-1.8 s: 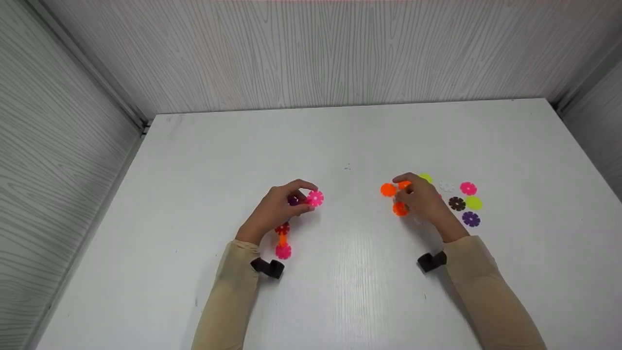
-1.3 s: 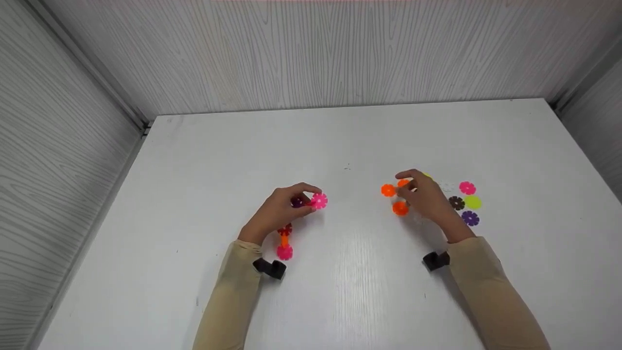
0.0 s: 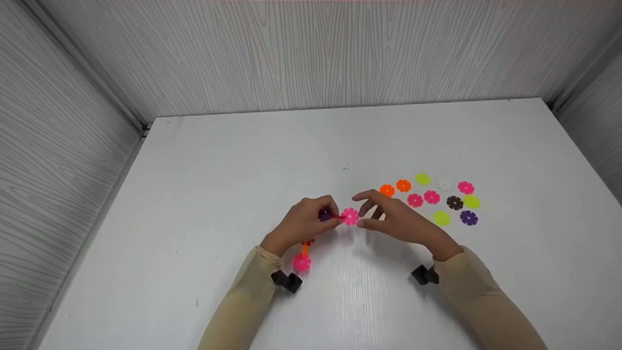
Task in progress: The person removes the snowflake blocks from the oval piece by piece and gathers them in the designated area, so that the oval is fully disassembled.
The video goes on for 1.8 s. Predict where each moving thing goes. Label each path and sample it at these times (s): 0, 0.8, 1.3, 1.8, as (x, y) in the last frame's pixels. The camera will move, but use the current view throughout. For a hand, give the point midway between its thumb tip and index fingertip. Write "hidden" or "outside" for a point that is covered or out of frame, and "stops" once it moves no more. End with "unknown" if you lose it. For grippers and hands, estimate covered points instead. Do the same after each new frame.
pink snowflake block: (350, 216) (355, 217) (366, 206) hidden
red snowflake block: (340, 217) (343, 217) (329, 206) hidden
purple snowflake block: (325, 215) (328, 216) (314, 207) hidden
left hand: (334, 215) (339, 217) (316, 201) unknown

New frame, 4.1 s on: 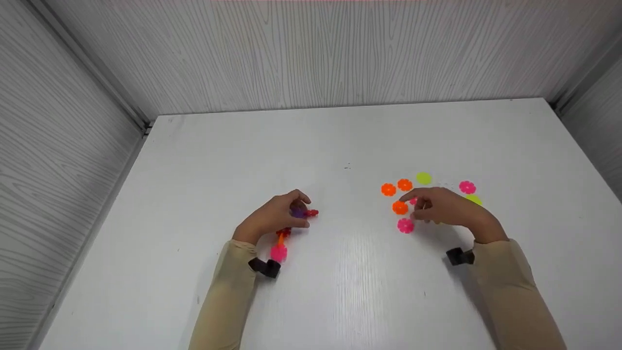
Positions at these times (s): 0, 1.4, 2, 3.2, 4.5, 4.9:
red snowflake block: (311, 212) (341, 212) (351, 218) (369, 211) (406, 193) (393, 204)
purple snowflake block: (298, 212) (329, 215) (336, 220) (336, 215) (314, 207) (316, 205)
red snowflake block: (285, 231) (315, 237) (322, 242) (316, 236) (296, 226) (300, 226)
orange snowflake block: (281, 240) (313, 246) (318, 250) (311, 245) (290, 233) (295, 234)
pink snowflake block: (279, 253) (311, 260) (315, 262) (308, 259) (286, 247) (291, 248)
left hand: (305, 210) (333, 214) (344, 219) (335, 212) (315, 205) (315, 204)
right hand: (403, 206) (372, 207) (357, 216) (364, 209) (401, 189) (390, 198)

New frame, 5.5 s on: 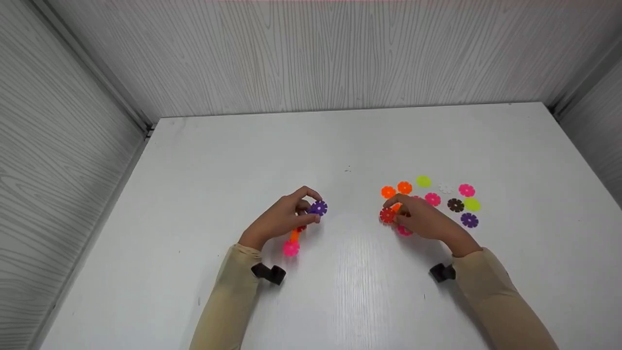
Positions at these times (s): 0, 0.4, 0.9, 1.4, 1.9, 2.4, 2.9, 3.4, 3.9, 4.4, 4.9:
purple snowflake block: (320, 207) (320, 209) (322, 209) (333, 214) (347, 221) (353, 222) (356, 225) (359, 225) (384, 209) (375, 218) (369, 222)
blue snowflake block: hidden hidden hidden (322, 217) (335, 223) (342, 224) (345, 228) (347, 226) (368, 211) (359, 220) (353, 224)
red snowflake block: (300, 227) (302, 228) (306, 223) (310, 217) (322, 221) (327, 223) (332, 228) (330, 224) (304, 256) stops
orange snowflake block: (294, 235) (296, 236) (293, 234) (299, 238) hidden hidden hidden hidden (313, 262) stops
pink snowflake block: (291, 249) (291, 249) (288, 245) (294, 245) (306, 249) (312, 249) (317, 256) (315, 250) (323, 272) stops
left hand: (317, 207) (317, 208) (319, 208) (326, 212) (339, 219) (345, 219) (345, 223) (344, 223) (329, 214) (337, 215) (346, 223)
right hand: (386, 209) (385, 210) (383, 205) (379, 205) (365, 214) (354, 220) (350, 225) (353, 225) (376, 211) (368, 218) (362, 222)

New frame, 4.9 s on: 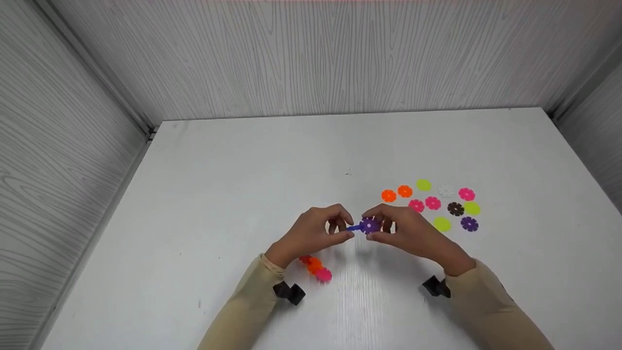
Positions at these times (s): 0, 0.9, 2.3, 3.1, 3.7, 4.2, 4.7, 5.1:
purple snowflake block: (369, 226) (366, 223) (429, 204) (432, 237) (428, 239) stops
blue snowflake block: (354, 227) (352, 224) (343, 190) (368, 191) (372, 201) stops
left hand: (347, 226) (345, 223) (337, 188) (364, 185) (368, 195) (363, 194) (351, 192) (335, 213)
right hand: (362, 225) (359, 218) (424, 196) (428, 230) (423, 235) (423, 233) (419, 229) (406, 230)

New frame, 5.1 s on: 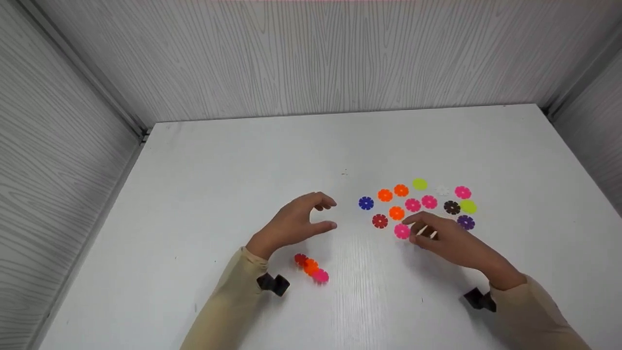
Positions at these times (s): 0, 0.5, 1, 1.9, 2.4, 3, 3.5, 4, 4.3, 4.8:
red snowflake block: (301, 260) (301, 260) (303, 259) hidden hidden (341, 254) (342, 253) (320, 240) (291, 231) (306, 226)
orange snowflake block: (310, 266) (310, 266) (313, 265) (351, 262) (354, 265) (355, 252) (356, 252) (336, 237) (305, 227) (320, 224)
pink snowflake block: (321, 276) (321, 276) (323, 274) (366, 263) (368, 264) (369, 251) (398, 238) (427, 224) (445, 216) (449, 229)
left hand: (331, 213) (311, 249) (310, 257) (348, 256) (354, 263) (356, 251) (358, 251) (336, 238) (308, 227) (321, 222)
right hand: (403, 230) (379, 233) (363, 242) (357, 261) (359, 264) (363, 248) (367, 248) (396, 225) (437, 212) (443, 226)

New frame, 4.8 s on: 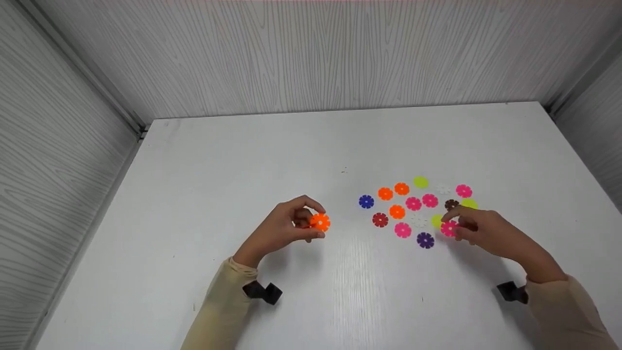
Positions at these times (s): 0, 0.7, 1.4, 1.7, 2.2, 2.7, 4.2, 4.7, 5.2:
red snowflake block: (305, 225) (310, 224) (323, 227) (334, 230) (359, 238) (363, 238) (348, 217) (354, 216) (357, 215)
orange snowflake block: (320, 223) (324, 222) (337, 226) (349, 231) (374, 240) (377, 241) (446, 240) (446, 248) (443, 252)
left hand: (320, 221) (324, 220) (335, 222) (345, 225) (363, 236) (366, 239) (346, 210) (350, 210) (353, 209)
right hand: (444, 225) (451, 231) (439, 219) (414, 218) (374, 235) (367, 242) (438, 240) (439, 246) (439, 247)

